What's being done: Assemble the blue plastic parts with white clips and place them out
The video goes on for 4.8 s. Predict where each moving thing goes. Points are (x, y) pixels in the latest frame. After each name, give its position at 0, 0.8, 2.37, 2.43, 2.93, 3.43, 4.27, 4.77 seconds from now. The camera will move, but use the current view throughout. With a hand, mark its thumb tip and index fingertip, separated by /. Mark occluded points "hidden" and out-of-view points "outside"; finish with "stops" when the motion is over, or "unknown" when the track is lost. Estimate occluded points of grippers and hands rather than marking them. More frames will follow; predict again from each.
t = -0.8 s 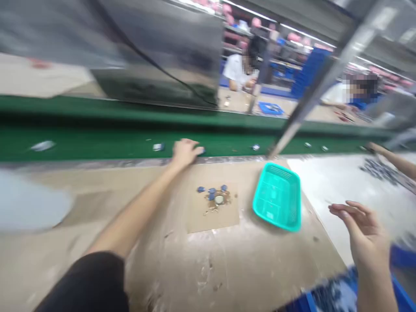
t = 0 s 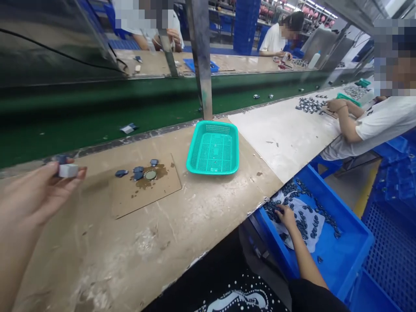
blue plastic part with white clip: (66, 168) (36, 201) (93, 146) (85, 132) (90, 127) (94, 122) stops
blue plastic part with white clip: hidden hidden hidden hidden outside (122, 159) (20, 196) outside
small blue plastic cap: hidden hidden hidden hidden hidden (278, 203) (133, 178) (106, 192)
left hand: (64, 169)/(75, 167) (79, 204)/(81, 194) (108, 155)/(111, 147) (99, 139)/(99, 135) unknown
right hand: (276, 209)/(276, 206) (150, 187)/(140, 189) (152, 180)/(157, 159) (190, 177)/(194, 154) (275, 205)/(276, 206) (282, 201)/(278, 202) (142, 181)/(130, 181) (110, 189)/(126, 177)

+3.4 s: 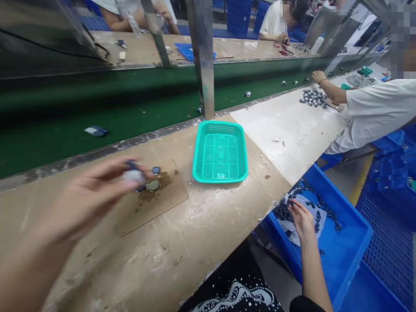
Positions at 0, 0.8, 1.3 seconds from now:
blue plastic part with white clip: (133, 175) (102, 206) (116, 221)
small blue plastic cap: (290, 205) (145, 191) (120, 212)
left hand: (144, 170)/(148, 156) (86, 221)/(86, 203) (110, 235)/(105, 219)
right hand: (295, 203)/(290, 203) (155, 194)/(142, 195) (124, 210)/(139, 194)

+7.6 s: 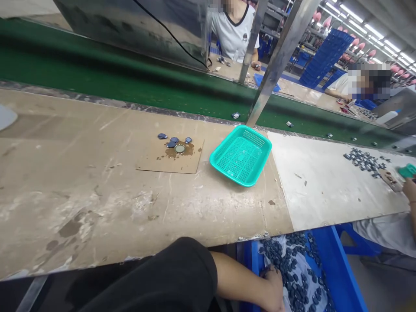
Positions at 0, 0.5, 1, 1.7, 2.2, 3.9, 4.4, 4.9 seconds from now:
handful of blue plastic caps: hidden (282, 171) (241, 157) stops
white liner sheet: (296, 276) (296, 276) (296, 276) (296, 276) hidden hidden (319, 299) outside

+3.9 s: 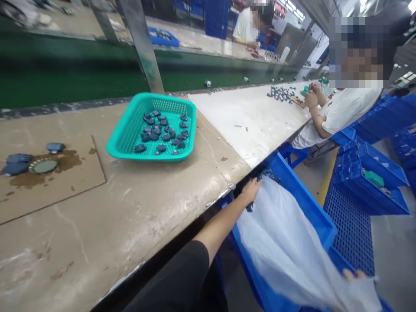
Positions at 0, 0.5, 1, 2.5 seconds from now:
white liner sheet: hidden (276, 198) (286, 231) hidden
left hand: (256, 188)/(260, 182) (278, 189)/(284, 190) (283, 237)/(279, 207) (234, 235)/(239, 219)

